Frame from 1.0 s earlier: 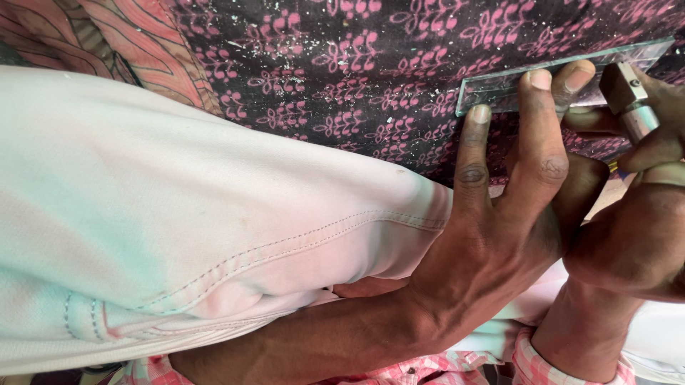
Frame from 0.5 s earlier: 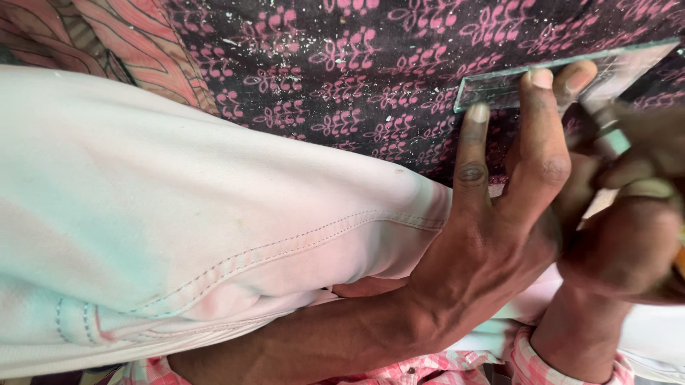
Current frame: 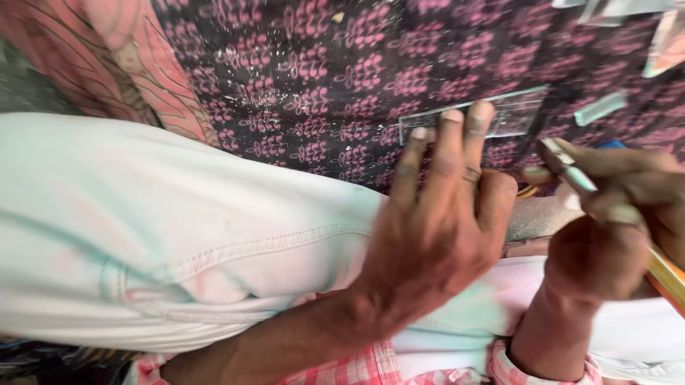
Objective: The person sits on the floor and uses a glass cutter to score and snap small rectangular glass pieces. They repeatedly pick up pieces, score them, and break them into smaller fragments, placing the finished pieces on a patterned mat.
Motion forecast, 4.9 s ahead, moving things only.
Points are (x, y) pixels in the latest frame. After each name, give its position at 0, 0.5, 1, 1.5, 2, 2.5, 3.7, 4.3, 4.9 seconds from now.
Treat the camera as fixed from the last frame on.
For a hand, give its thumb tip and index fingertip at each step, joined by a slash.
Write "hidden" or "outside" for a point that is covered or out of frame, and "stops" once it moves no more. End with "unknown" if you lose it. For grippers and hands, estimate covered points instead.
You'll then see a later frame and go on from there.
clear glass strip: (473, 117) (471, 145) (461, 143) (465, 153) (467, 159) (470, 160) (417, 113) (426, 98) (463, 109)
yellow-handled glass cutter: (632, 237) (677, 247) (609, 158) (603, 143) (592, 147) (586, 136) (551, 135) (628, 185) outside
left hand: (494, 173)/(468, 182) (442, 141)/(457, 109) (450, 148)/(449, 132) (446, 154)/(447, 139) (448, 159)/(450, 145) (450, 160)/(452, 143) (430, 105)/(408, 116) (429, 105)/(426, 92) (457, 124)/(462, 97)
right hand: (640, 199)/(605, 202) (681, 194)/(603, 189) (587, 163)/(606, 141) (591, 152)/(596, 137) (609, 156)/(609, 148) (606, 145)/(610, 139) (501, 154)/(553, 130) (655, 96)/(665, 103) outside/(632, 148)

